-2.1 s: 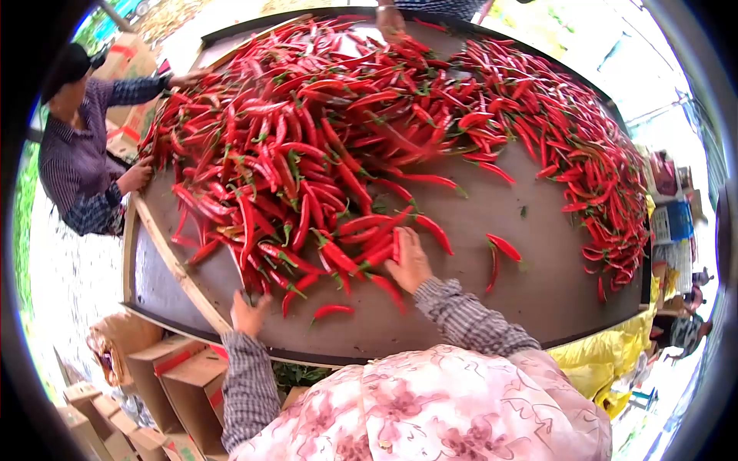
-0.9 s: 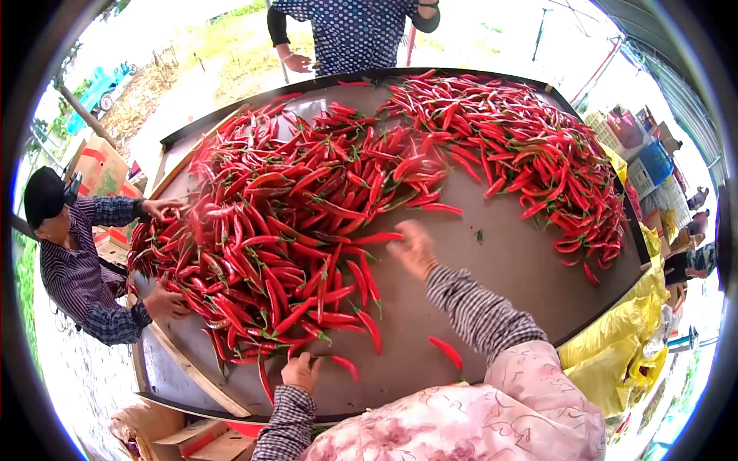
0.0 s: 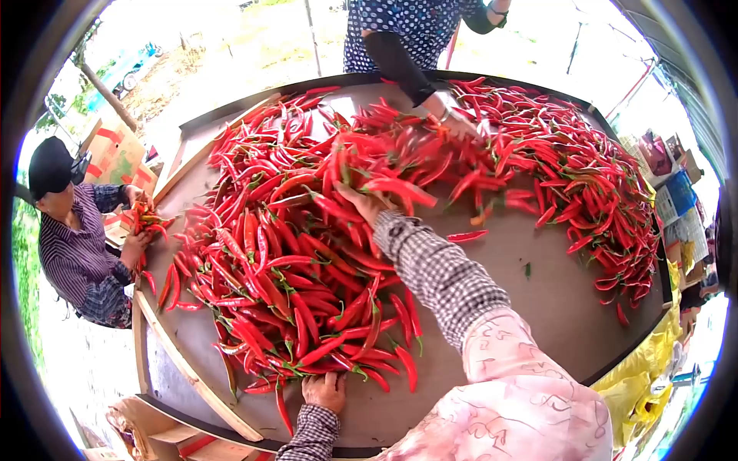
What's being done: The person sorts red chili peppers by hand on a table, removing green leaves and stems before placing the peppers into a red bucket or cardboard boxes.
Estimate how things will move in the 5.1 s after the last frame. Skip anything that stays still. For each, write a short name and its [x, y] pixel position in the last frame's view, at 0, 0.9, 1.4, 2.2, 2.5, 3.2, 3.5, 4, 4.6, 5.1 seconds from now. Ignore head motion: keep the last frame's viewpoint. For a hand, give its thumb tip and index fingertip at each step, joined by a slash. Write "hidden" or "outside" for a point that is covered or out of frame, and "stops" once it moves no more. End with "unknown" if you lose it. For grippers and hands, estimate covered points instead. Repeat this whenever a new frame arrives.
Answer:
red chili pepper: [479, 388] [479, 388] [479, 388] [479, 388] [479, 388] [479, 388] [479, 388] [479, 388] [487, 393] [409, 365]
left hand: [344, 379]/[336, 375] [341, 375]/[333, 373] [341, 376]/[332, 372] [340, 377]/[333, 374] [337, 376]/[330, 374] [327, 371]/[318, 365] [328, 368]/[319, 367] [332, 369]/[324, 365] [491, 408]/[481, 384] [421, 351]/[406, 352]
right hand: [343, 191]/[357, 184] [309, 279]/[304, 239] [431, 221]/[448, 206] [434, 226]/[449, 203] [496, 223]/[506, 201] [593, 219]/[601, 206] [556, 277]/[562, 256] unknown

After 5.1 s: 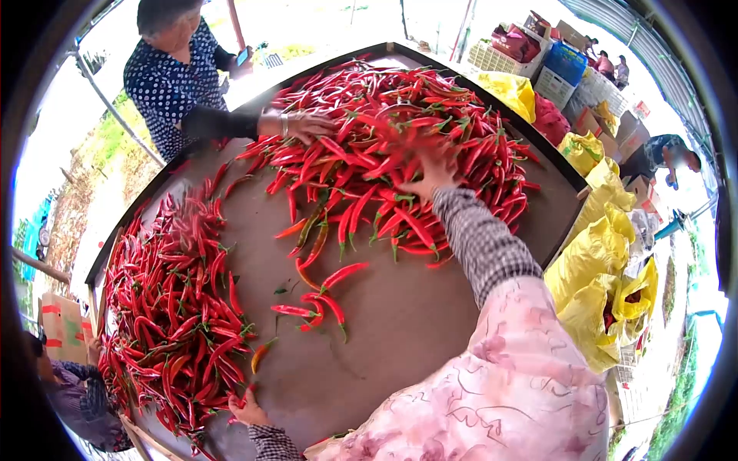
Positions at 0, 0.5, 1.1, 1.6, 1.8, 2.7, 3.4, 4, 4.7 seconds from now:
handful of red chili peppers: hidden [429, 249] [420, 262] [349, 347] [347, 351] [347, 351] [347, 351] [347, 351] hidden
left hand: [249, 389]/[241, 393] [302, 359]/[302, 368] [306, 362]/[302, 368] [330, 370]/[321, 374] [318, 379]/[311, 381] [319, 356]/[328, 366] [350, 359]/[355, 363] [373, 355]/[376, 359] [303, 371]/[296, 364]
right hand: [400, 188]/[423, 148] [353, 284]/[355, 255] [438, 240]/[444, 219] [364, 349]/[352, 331] [349, 281]/[352, 272] [360, 302]/[355, 289] [423, 259]/[425, 257] [437, 253]/[445, 236] [387, 248]/[387, 237]

